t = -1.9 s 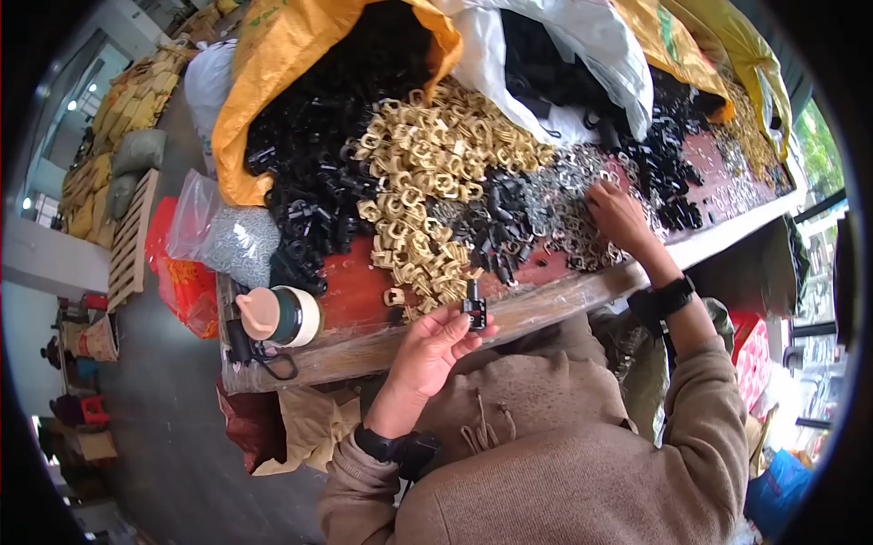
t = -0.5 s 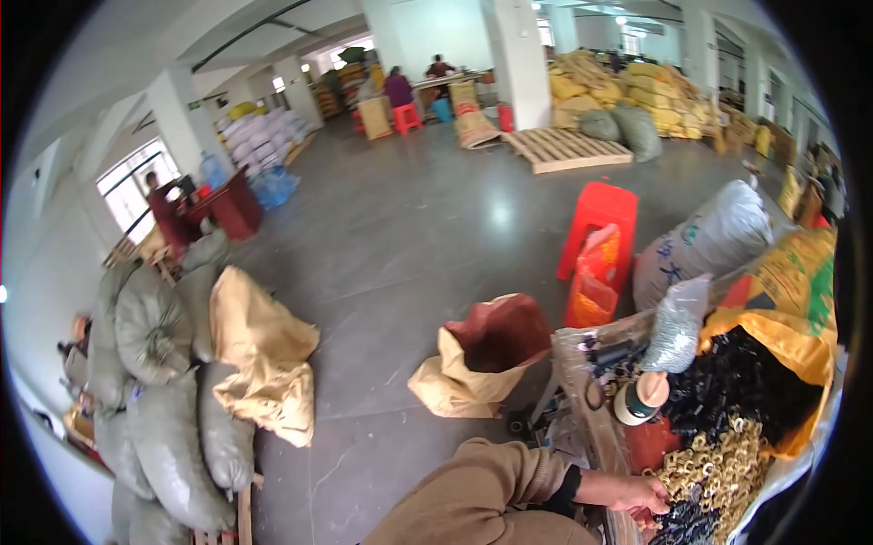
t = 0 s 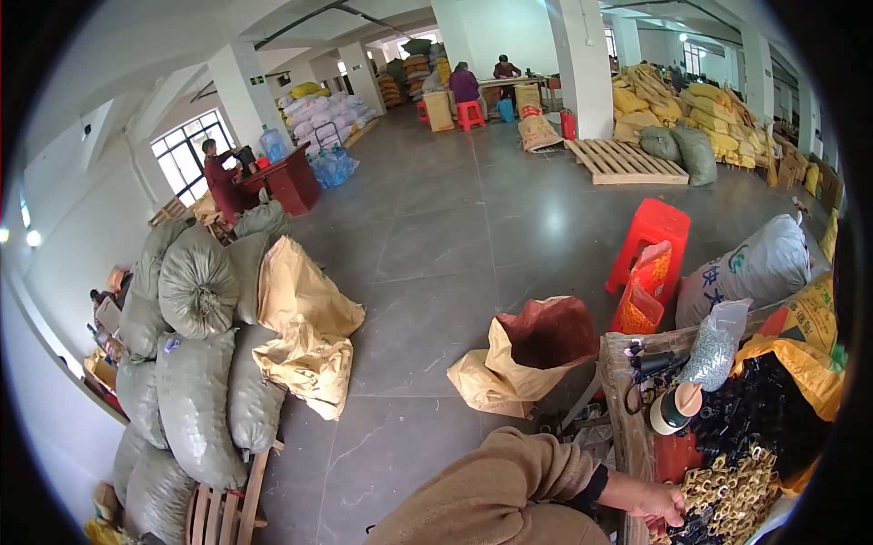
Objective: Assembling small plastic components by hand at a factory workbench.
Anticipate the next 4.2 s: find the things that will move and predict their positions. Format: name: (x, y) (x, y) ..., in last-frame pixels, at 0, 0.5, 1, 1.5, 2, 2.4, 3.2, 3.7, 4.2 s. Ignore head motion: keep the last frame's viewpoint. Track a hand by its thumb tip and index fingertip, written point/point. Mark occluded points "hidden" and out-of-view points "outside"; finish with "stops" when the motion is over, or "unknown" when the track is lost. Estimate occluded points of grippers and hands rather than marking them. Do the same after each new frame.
left hand: (679, 523)/(679, 521) (689, 522)/(688, 520) (705, 509)/(708, 496) outside outside outside outside outside outside

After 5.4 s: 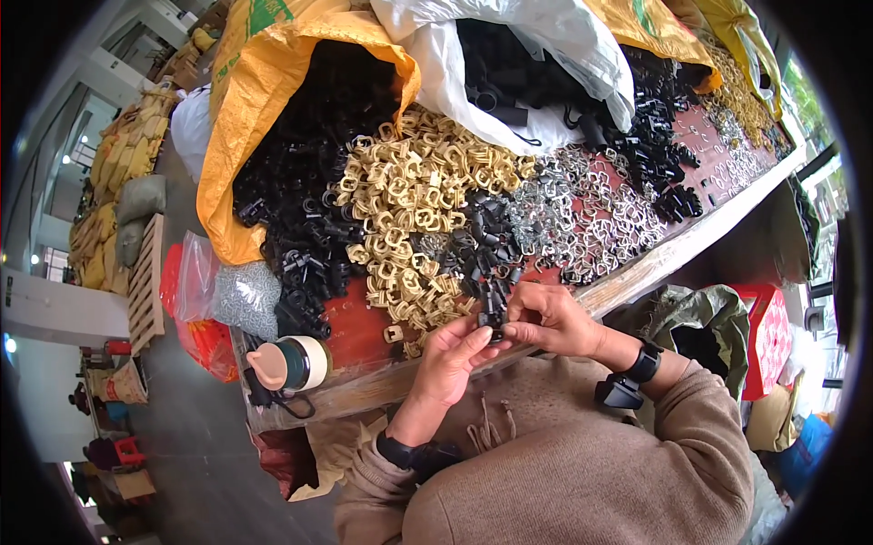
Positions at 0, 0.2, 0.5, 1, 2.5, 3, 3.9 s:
black plastic latch housing: (492, 316) (436, 319) (427, 319) (451, 308) (475, 319) (480, 324) (454, 304)
beige plastic ring button: hidden hidden (461, 295) (474, 299) (480, 318) (482, 325) (457, 310)
left hand: (480, 329)/(490, 318) (427, 328)/(438, 320) (416, 328)/(428, 319) (441, 319)/(450, 305) (458, 326)/(472, 316) (465, 325)/(479, 317) (449, 315)/(452, 300)
right hand: (514, 330)/(518, 319) (496, 320)/(496, 311) (477, 293)/(465, 285) (481, 303)/(478, 287) (480, 310)/(489, 317) (481, 309)/(490, 303) (498, 293)/(489, 295)

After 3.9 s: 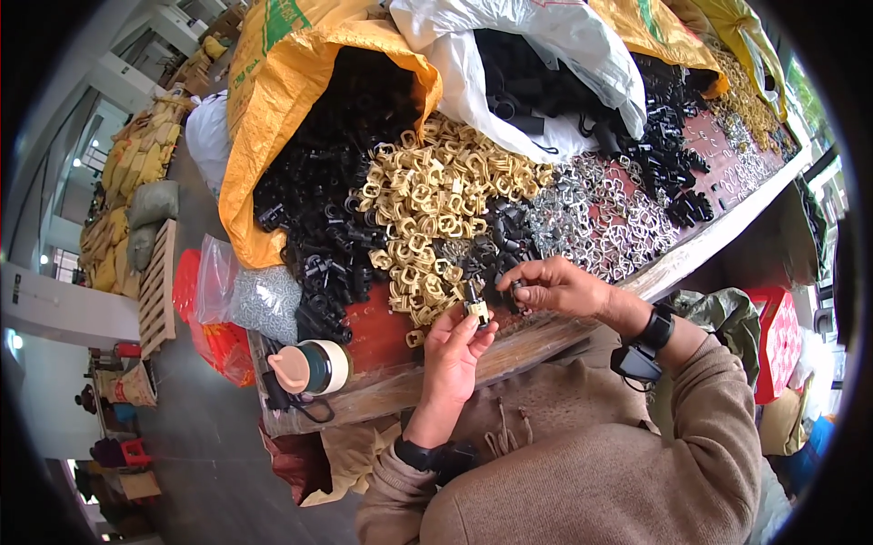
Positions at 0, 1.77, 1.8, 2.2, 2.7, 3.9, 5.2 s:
black plastic latch housing: (475, 305) hidden hidden (486, 318) (482, 314) (509, 333) hidden
beige plastic ring button: (477, 312) hidden hidden (485, 326) (480, 325) (503, 333) hidden
black cylindrical handle with cord loop: (527, 124) (527, 124) (527, 124) (527, 124) (551, 120) (538, 332) (560, 343)
left hand: (470, 316)/(473, 302) (501, 327)/(511, 313) (502, 326)/(512, 313) (478, 327)/(490, 316) (474, 324)/(482, 313) (509, 337)/(510, 318) (524, 345)/(512, 304)
right hand: (518, 295)/(509, 296) (519, 337)/(504, 311) (520, 337)/(504, 312) (542, 136)/(537, 120) (561, 138)/(557, 112) (543, 349)/(522, 313) (584, 386)/(527, 335)

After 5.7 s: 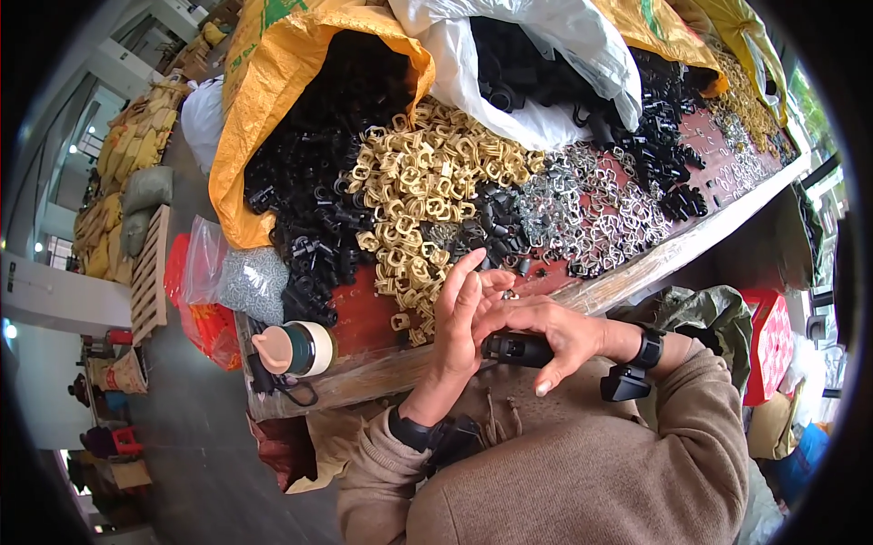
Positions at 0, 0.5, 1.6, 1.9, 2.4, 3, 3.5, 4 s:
black cylindrical handle with cord loop: (520, 349) (511, 351) (684, 299) hidden hidden hidden hidden hidden
black plastic latch housing: hidden hidden hidden (350, 261) (352, 277) (380, 302) (422, 317) (460, 330)
left hand: (471, 273)/(482, 250) (460, 272)/(484, 255) (363, 274)/(338, 259) (355, 266)/(335, 247) (364, 281)/(350, 269) (391, 306)/(372, 289) (416, 314)/(412, 301) (436, 318)/(442, 307)
right hand: (536, 400)/(484, 339) (535, 404)/(476, 337) (696, 298)/(680, 290) (712, 337)/(718, 328) (561, 276)/(560, 271) (545, 274)/(548, 268) (595, 300)/(596, 289) (541, 276)/(549, 271)

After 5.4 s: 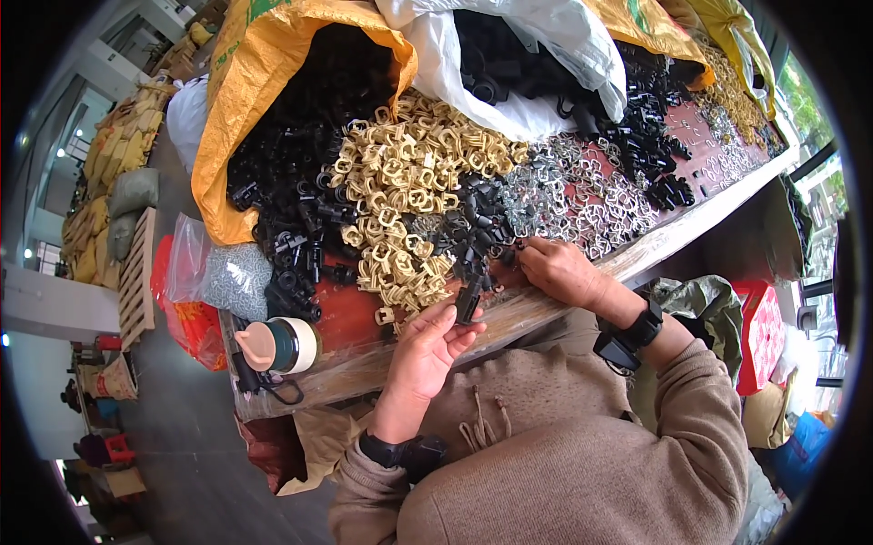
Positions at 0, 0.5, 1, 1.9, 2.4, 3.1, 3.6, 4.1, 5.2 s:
black plastic latch housing: (468, 301) (469, 301) (484, 310) (480, 311) (485, 307) (486, 307) (485, 307) (484, 301) (479, 300)
silver metal ring clip: hidden hidden hidden hidden hidden (578, 203) (580, 201) (528, 250) (494, 291)
left hand: (448, 310)/(464, 296) (450, 310)/(467, 299) (462, 318)/(477, 305) (469, 321)/(480, 309) (472, 319)/(485, 306) (473, 317)/(487, 310) (470, 317)/(483, 309) (468, 312)/(483, 301) (467, 314)/(478, 295)
right hand: (531, 267)/(535, 265) (524, 280)/(527, 272) (499, 330)/(502, 315) (572, 219)/(578, 207) (588, 218)/(593, 209) (588, 213)/(587, 211) (588, 210)/(592, 209) (536, 256)/(537, 264) (494, 289)/(492, 291)

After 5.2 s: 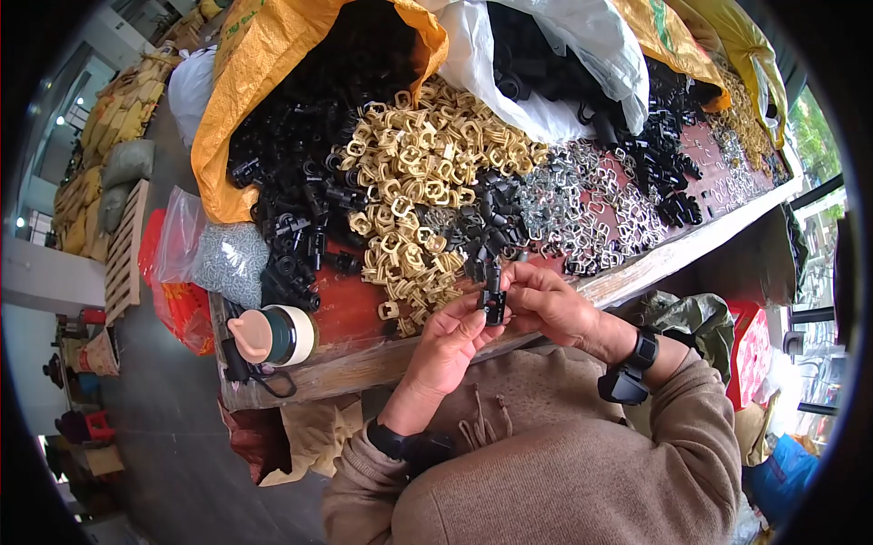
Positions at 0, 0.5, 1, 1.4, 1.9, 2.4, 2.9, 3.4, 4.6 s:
black plastic latch housing: (492, 301) (480, 298) (491, 303) (493, 303) (494, 300) (490, 302) (495, 303) (437, 289) (386, 333)
black plastic latch housing: (341, 262) (341, 262) (341, 262) (341, 262) (341, 262) (341, 262) (341, 262) (341, 262) (372, 268)
left hand: (479, 315)/(491, 296) (458, 306)/(481, 293) (474, 312)/(488, 295) (481, 316)/(491, 297) (483, 316)/(495, 300) (480, 314)/(489, 301) (484, 320)/(494, 303) (436, 312)/(427, 291) (354, 279)/(375, 274)

